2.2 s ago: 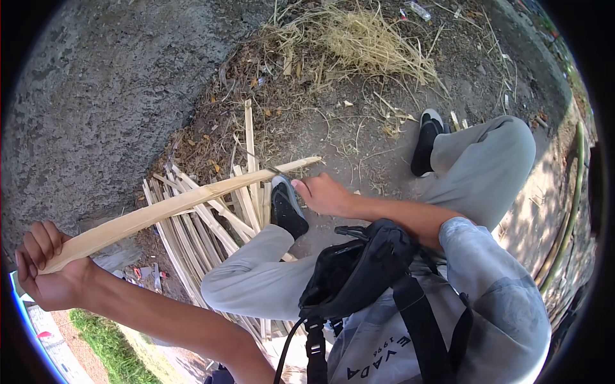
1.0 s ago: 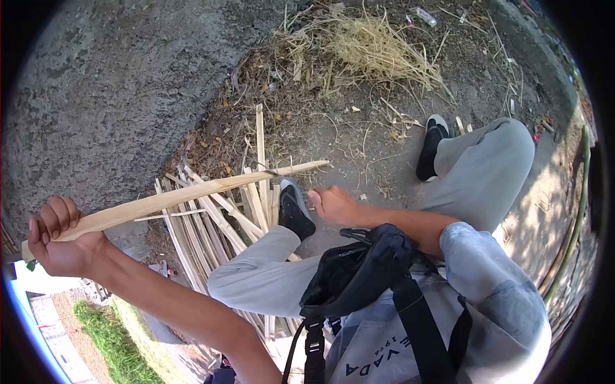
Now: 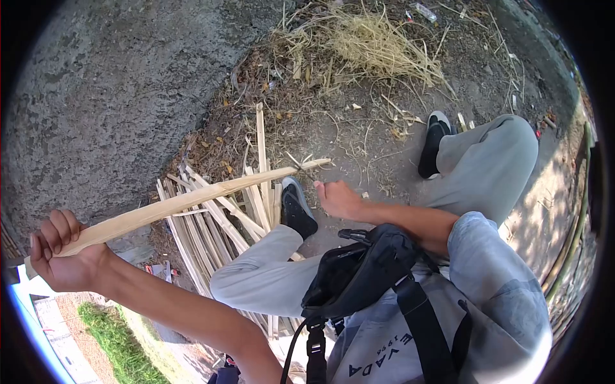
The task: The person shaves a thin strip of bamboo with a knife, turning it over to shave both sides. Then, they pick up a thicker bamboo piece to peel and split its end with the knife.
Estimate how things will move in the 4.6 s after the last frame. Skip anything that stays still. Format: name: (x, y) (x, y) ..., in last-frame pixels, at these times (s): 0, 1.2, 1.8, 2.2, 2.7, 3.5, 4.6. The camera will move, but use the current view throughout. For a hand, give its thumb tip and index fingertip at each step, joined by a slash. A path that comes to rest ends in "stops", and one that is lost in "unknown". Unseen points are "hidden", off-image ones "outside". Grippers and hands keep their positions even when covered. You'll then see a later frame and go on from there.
knife with wooden handle: (307, 174) (312, 177) (329, 173) (327, 171) (315, 181) (316, 178) (321, 180)
left hand: (36, 237)/(51, 260) (36, 225)/(49, 248) (37, 227)/(50, 250) (39, 231)/(53, 253) (43, 235)/(55, 256) (40, 224)/(51, 245) (42, 229)/(52, 241)
right hand: (315, 186)/(325, 200) (322, 187)/(329, 198) (334, 181)/(342, 193) (332, 185)/(341, 196) (331, 190)/(340, 199) stops

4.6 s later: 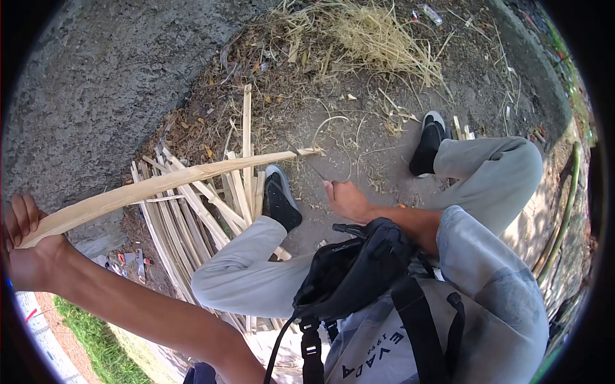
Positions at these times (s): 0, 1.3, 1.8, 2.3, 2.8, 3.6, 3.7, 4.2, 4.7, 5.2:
long bamboo strip: (169, 180) (176, 158) (159, 161) (166, 163) (164, 182) (162, 186) (159, 187) (165, 185) (180, 187) (178, 196)
knife with wooden handle: (315, 171) (335, 170) (332, 164) (337, 169) (343, 154) (281, 152) (255, 148) (257, 149) (272, 154) (308, 163)
right hand: (326, 184)/(334, 194) (336, 179)/(344, 192) (340, 173)/(346, 194) (343, 181)/(350, 193) (350, 159)/(340, 174) (302, 162)/(314, 189) (287, 161)/(300, 188) (291, 160)/(314, 186) (304, 166)/(316, 182) (315, 170)/(327, 186)

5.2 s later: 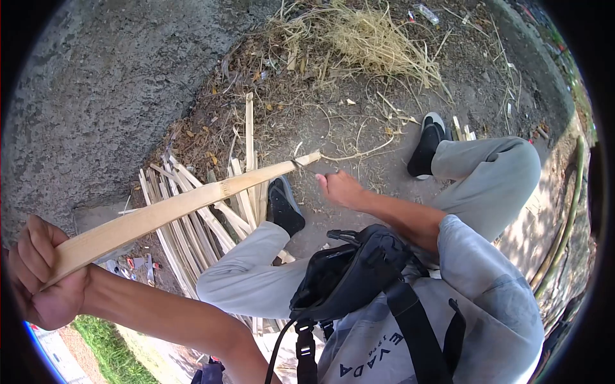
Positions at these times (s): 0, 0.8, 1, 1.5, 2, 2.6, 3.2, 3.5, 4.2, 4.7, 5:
long bamboo strip: (180, 204) (178, 193) (180, 193) (175, 195) (171, 193) (177, 194) (173, 218) (168, 234) (167, 243) (165, 245) (155, 240)
knife with wooden handle: (306, 169) (316, 170) (294, 165) (302, 166) (328, 172) (341, 167) (345, 169) (340, 167) (363, 138) (322, 148) (241, 184)
right hand: (312, 177)/(325, 191) (320, 177)/(330, 189) (308, 169)/(319, 186) (318, 176)/(325, 185) (334, 179)/(343, 194) (347, 177)/(354, 190) (354, 178)/(360, 183) (348, 183)/(355, 194) (366, 153)/(366, 171) (335, 156)/(349, 179) (273, 191)/(301, 207)

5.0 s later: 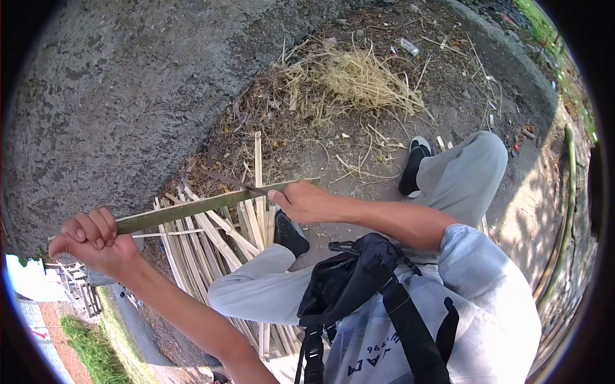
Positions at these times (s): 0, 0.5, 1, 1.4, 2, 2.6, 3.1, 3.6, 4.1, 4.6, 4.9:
long bamboo strip: (190, 207) (216, 198) (220, 201) (220, 206) (223, 205) (223, 206) (226, 211) (230, 211) (224, 206) (215, 203) (186, 175)
knife with wooden handle: (253, 189) (250, 189) (304, 180) (275, 189) (318, 185) (297, 187) (297, 188) (295, 189) (327, 191) (338, 189) (321, 161)
left hand: (49, 250)/(83, 240) (56, 224)/(84, 244) (61, 233)/(84, 259) (65, 240)/(87, 268) (67, 243)/(89, 270) (70, 245)/(89, 271) (77, 259)/(96, 285) (78, 263)/(96, 287) (73, 249)/(92, 275) (67, 239)/(89, 259) (68, 170)/(81, 169)
right hand: (276, 193)/(299, 209) (279, 193)/(295, 205) (307, 187)/(318, 201) (291, 191)/(303, 203) (320, 189)/(328, 199) (310, 193)/(318, 201) (310, 190)/(319, 201) (307, 191)/(315, 200) (337, 198)/(345, 207) (343, 198)/(352, 206) (327, 171)/(337, 182)

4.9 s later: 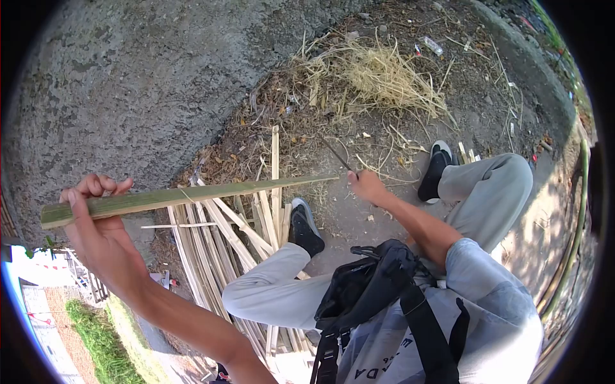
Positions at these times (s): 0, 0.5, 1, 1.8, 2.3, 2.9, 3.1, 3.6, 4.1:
long bamboo strip: (207, 192) (209, 145) (218, 152) (177, 190) (230, 154) (274, 159) (272, 156) (276, 162) (276, 165)
knife with wooden handle: (344, 163) (299, 145) (286, 151) (291, 163) (278, 157) (318, 164) (289, 159) (322, 166) (327, 169)
left hand: (69, 193)/(84, 190) (76, 84)/(101, 86) (92, 58)/(112, 94) (59, 117)/(95, 133) (96, 112)/(115, 138) (90, 132)/(107, 167) (93, 123)/(97, 152) (61, 145)/(97, 139) (74, 156)/(106, 146)
right hand: (350, 174)/(359, 186) (323, 157)/(341, 187) (313, 167)/(331, 194) (301, 165)/(318, 192) (302, 170)/(325, 194) (325, 173)/(340, 195) (314, 170)/(328, 195) (331, 173)/(340, 197) (332, 174)/(341, 193)

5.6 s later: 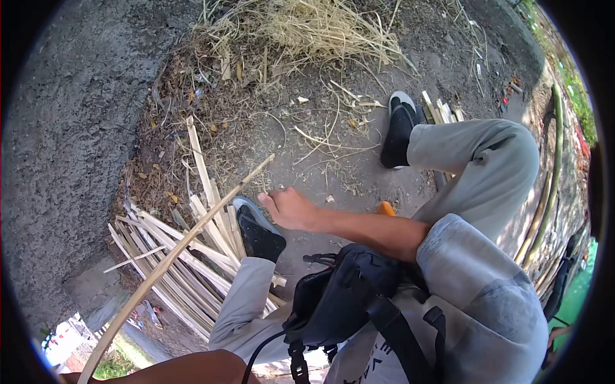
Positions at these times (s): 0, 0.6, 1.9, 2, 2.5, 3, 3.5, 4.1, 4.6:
long bamboo strip: (171, 257) (162, 293) (167, 270) (161, 269) (203, 282) (301, 95) outside hidden hidden
knife with wooden handle: (250, 192) (277, 184) (279, 173) (286, 168) (353, 100) (480, 39) hidden hidden hidden
right hand: (265, 193)/(280, 206) (295, 196)/(310, 205) (289, 182)/(302, 199) (298, 175)/(311, 197) (328, 114)/(334, 122) (454, 15)/(449, 13) unknown

